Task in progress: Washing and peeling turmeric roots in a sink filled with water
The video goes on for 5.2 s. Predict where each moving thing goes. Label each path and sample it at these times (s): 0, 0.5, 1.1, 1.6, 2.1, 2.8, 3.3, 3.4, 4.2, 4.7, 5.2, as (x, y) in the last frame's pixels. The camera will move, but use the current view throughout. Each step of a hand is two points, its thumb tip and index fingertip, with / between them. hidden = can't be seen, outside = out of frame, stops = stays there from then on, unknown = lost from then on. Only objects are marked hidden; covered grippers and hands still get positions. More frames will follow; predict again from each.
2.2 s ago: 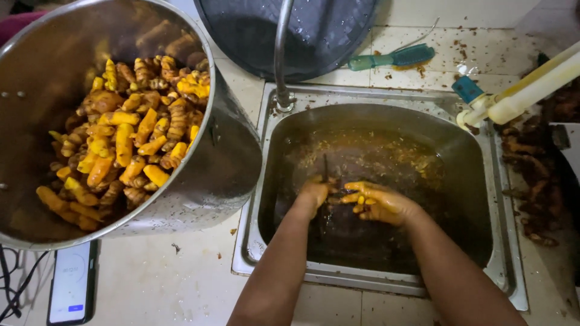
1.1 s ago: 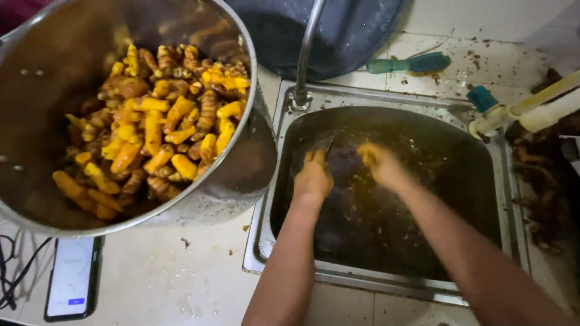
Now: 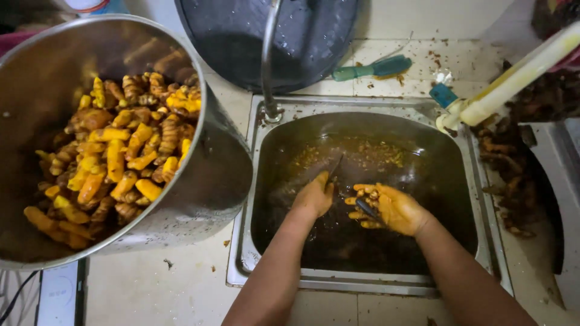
small metal knife: (333, 173) (340, 179) (348, 187) (316, 212) stops
left hand: (332, 183)/(328, 176) (325, 207)/(327, 193) (353, 188)/(347, 181) (354, 197)/(349, 187) (363, 200)/(351, 195) (362, 192)/(357, 191) (368, 195)/(359, 193) (369, 196)/(359, 197) (362, 199)/(357, 195) (369, 200)/(361, 194) (366, 201)/(362, 193)
right hand: (377, 183)/(354, 187) (377, 191)/(362, 188) (371, 188)/(366, 184) (369, 189)/(362, 185) (369, 191)/(366, 187) (368, 186)/(357, 180) (374, 190)/(362, 183) (372, 191)/(362, 186) (370, 191)/(364, 185) (371, 191)/(366, 184) (373, 191)/(370, 186)

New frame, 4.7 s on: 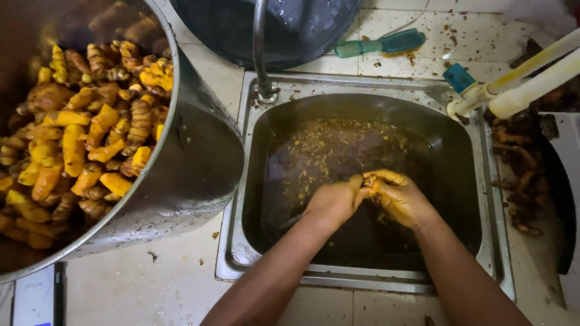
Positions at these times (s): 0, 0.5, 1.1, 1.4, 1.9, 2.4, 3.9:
small metal knife: (313, 208) (312, 207) (301, 210) hidden hidden hidden hidden
small knobby turmeric root bunch: (370, 187) (371, 186) (368, 192) (369, 181) (360, 184) (360, 176) (367, 179)
left hand: (369, 193)/(359, 185) (366, 193)/(361, 183) (330, 204)/(328, 207) (350, 185)/(347, 173) (351, 186)/(352, 166) (345, 169)/(351, 163) (350, 184)/(352, 170)
right hand: (371, 181)/(365, 173) (373, 181)/(370, 176) (364, 194)/(363, 193) (371, 175)/(366, 171) (363, 181)/(356, 175) (364, 177)/(360, 166) (369, 177)/(363, 167)

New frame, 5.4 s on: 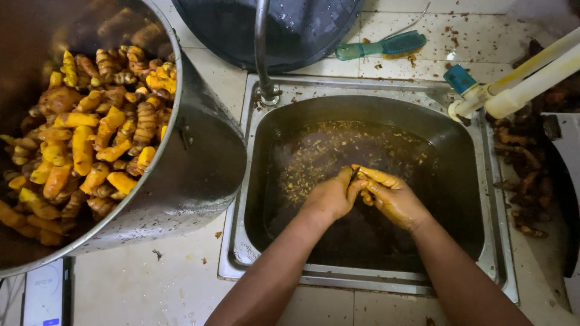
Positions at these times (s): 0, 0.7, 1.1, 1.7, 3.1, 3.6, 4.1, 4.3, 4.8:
small metal knife: (319, 197) (313, 204) (308, 208) (309, 207) (313, 206) (314, 208) (311, 202) stops
small knobby turmeric root bunch: (362, 181) (367, 177) (367, 181) (367, 184) (366, 186) (372, 187) stops
left hand: (364, 181)/(353, 175) (364, 185)/(356, 178) (360, 188)/(354, 179) (365, 192)/(355, 184) (371, 198)/(355, 183) (372, 198)/(360, 188) (370, 196)/(358, 179) (372, 199)/(362, 187) (378, 203)/(361, 184)
right hand: (364, 183)/(357, 169) (369, 181)/(363, 168) (368, 185)/(363, 173) (370, 185)/(365, 175) (371, 189)/(368, 180) (375, 187)/(369, 180) (374, 185)/(365, 182) (375, 187)/(370, 184) (378, 186)/(374, 184)

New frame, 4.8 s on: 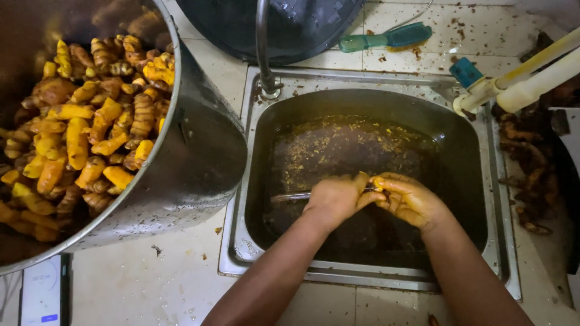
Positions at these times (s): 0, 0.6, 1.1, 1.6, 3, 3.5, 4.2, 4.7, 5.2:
small metal knife: (314, 194) (315, 198) (334, 233) (355, 257) (378, 232) (363, 236) (359, 242) (340, 257) (343, 247)
small knobby turmeric root bunch: (378, 186) (379, 180) (415, 216) (438, 221) (393, 221) (386, 220) (386, 225) (390, 240) (398, 235)
left hand: (380, 200)/(363, 180) (378, 193)/(360, 189) (435, 242)/(396, 214) (414, 204)/(375, 177) (405, 245)/(378, 226) (394, 244)/(367, 228) (391, 253)/(373, 229) (393, 258)/(369, 251) (398, 255)/(379, 242)
right hand: (381, 182)/(376, 180) (386, 179)/(378, 173) (416, 210)/(407, 206) (454, 223)/(430, 206) (399, 220)/(397, 211) (394, 232)/(389, 211) (393, 231)/(394, 214) (395, 235)/(393, 223) (398, 234)/(398, 220)

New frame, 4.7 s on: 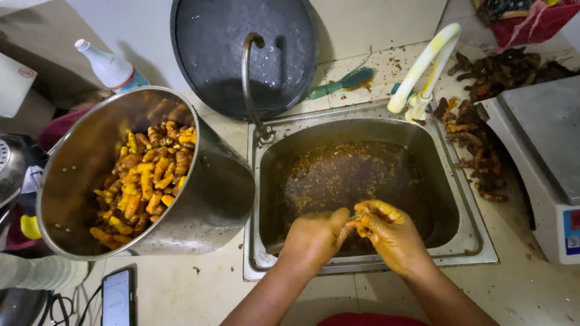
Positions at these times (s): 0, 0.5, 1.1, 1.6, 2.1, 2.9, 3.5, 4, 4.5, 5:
small metal knife: (317, 232) (317, 223) (294, 232) (299, 210) (304, 186) (328, 188) (320, 206) (307, 209) stops
small knobby turmeric root bunch: (361, 220) (362, 212) (297, 159) (235, 108) hidden hidden hidden hidden hidden hidden
brown turmeric root cluster: hidden hidden hidden hidden hidden (354, 206) (359, 199) (360, 196) (360, 196) (364, 202)
left hand: (354, 225)/(338, 225) (355, 221)/(343, 216) (316, 221)/(317, 217) (316, 212)/(311, 209) (307, 196)/(299, 190) (327, 204)/(323, 191) (340, 201)/(340, 186) (361, 199)/(345, 190) (359, 201)/(348, 188) (353, 212)/(351, 207)
right hand: (363, 215)/(360, 207) (361, 212)/(360, 202) (368, 189)/(370, 187) (225, 114)/(216, 101) (338, 203)/(336, 190) (362, 193)/(345, 188) (362, 190)/(355, 185) (363, 189)/(354, 185) (364, 187)/(355, 183) (362, 190)/(356, 188)

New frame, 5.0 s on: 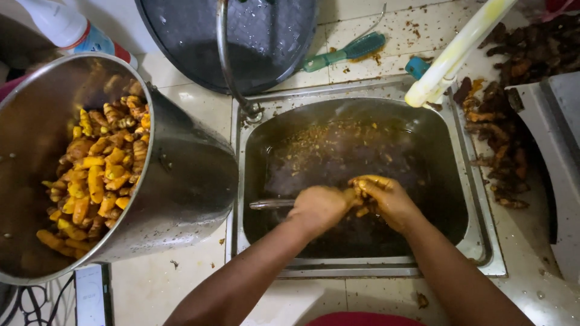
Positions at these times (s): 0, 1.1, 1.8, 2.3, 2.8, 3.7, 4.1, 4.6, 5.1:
small metal knife: (295, 203) (301, 204) (299, 202) (299, 201) (302, 204) (303, 211) (303, 218) (320, 204) (299, 212)
left hand: (348, 208)/(346, 201) (362, 201)/(351, 194) (360, 200)/(343, 183) (367, 199)/(343, 183) (357, 199)/(350, 193) (364, 199)/(345, 193) (361, 193)/(349, 200) (358, 194)/(349, 190) (357, 201)/(339, 188)

